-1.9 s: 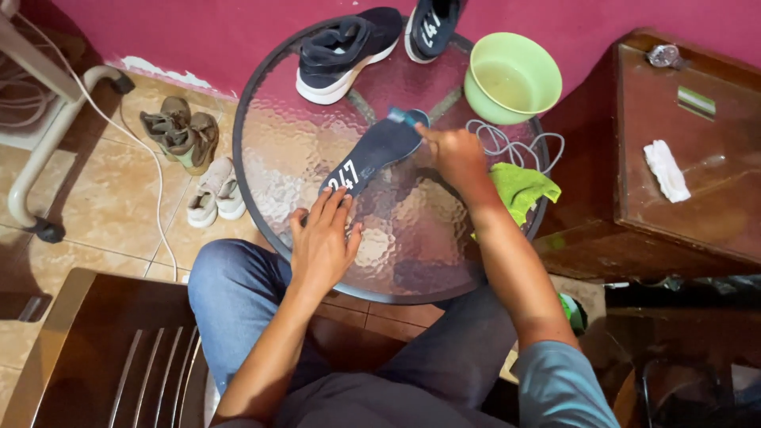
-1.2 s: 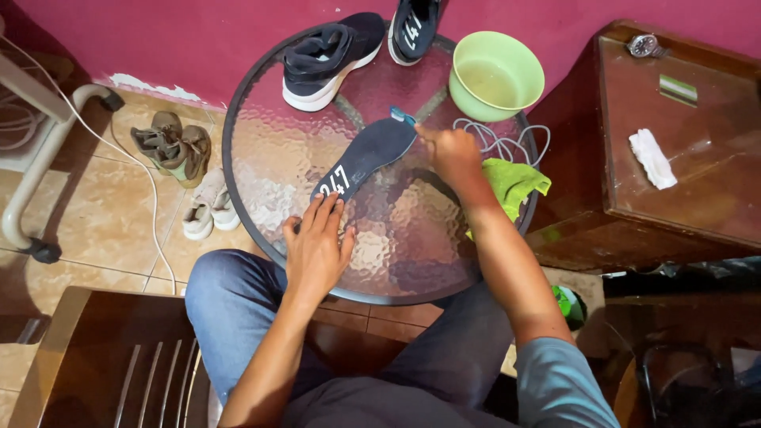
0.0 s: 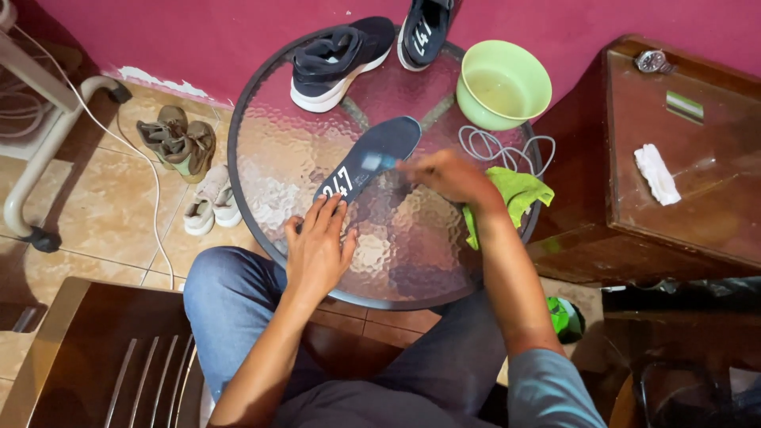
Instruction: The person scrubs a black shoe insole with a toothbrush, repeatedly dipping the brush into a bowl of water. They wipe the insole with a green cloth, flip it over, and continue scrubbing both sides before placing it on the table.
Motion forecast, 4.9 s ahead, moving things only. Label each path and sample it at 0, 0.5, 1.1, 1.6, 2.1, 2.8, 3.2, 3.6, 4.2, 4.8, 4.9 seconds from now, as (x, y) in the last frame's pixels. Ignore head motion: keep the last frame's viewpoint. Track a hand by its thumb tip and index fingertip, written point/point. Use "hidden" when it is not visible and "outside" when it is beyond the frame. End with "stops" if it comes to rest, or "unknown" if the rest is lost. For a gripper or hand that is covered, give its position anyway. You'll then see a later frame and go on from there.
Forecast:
black insole marked 247: (365, 163) (363, 162) (364, 162) (365, 162) (363, 165) (363, 162) (362, 163) (359, 164) (366, 178) (361, 197) (361, 199)
blue toothbrush: (401, 165) (404, 157) (385, 192) (405, 161) (412, 162) (398, 167) (378, 192) (382, 168) (390, 169) (376, 177) (396, 148)
left hand: (354, 233)/(344, 207) (354, 233)/(345, 207) (354, 233)/(344, 207) (355, 231)/(344, 206) (354, 233)/(345, 208) (354, 233)/(345, 207) (354, 233)/(344, 208) (354, 234)/(344, 207) (357, 235)/(350, 232) (371, 242)/(355, 214) (371, 241)/(356, 213)
right hand: (404, 180)/(404, 184) (418, 171)/(403, 168) (401, 202)/(390, 200) (419, 170)/(409, 162) (419, 176)/(410, 173) (405, 181)/(395, 181) (394, 203)/(383, 197) (384, 179)/(380, 174) (402, 184)/(392, 180) (388, 194)/(384, 190) (409, 167)/(398, 161)

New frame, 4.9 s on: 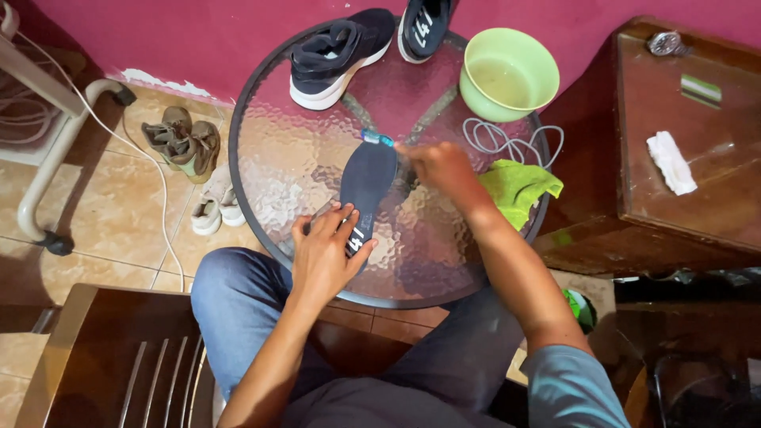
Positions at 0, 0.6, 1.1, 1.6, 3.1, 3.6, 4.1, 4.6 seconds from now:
black insole marked 247: (364, 200) (364, 200) (366, 202) (370, 210) (396, 181) (381, 170) (355, 156) (359, 156)
blue toothbrush: (398, 146) (407, 143) (421, 141) (438, 114) (409, 133) (392, 154) (358, 194) (402, 148)
left hand: (375, 243)/(359, 215) (373, 242)/(358, 215) (375, 245)/(360, 218) (385, 203)/(388, 180) (370, 236)/(355, 201) (373, 230)/(348, 193) (370, 229)/(348, 202) (362, 231)/(347, 207)
right hand: (412, 165)/(401, 160) (412, 157)/(411, 151) (428, 155)/(414, 149) (448, 132)/(439, 116) (415, 149)/(407, 138) (409, 172)/(394, 161) (390, 201)/(360, 195) (415, 157)/(402, 152)

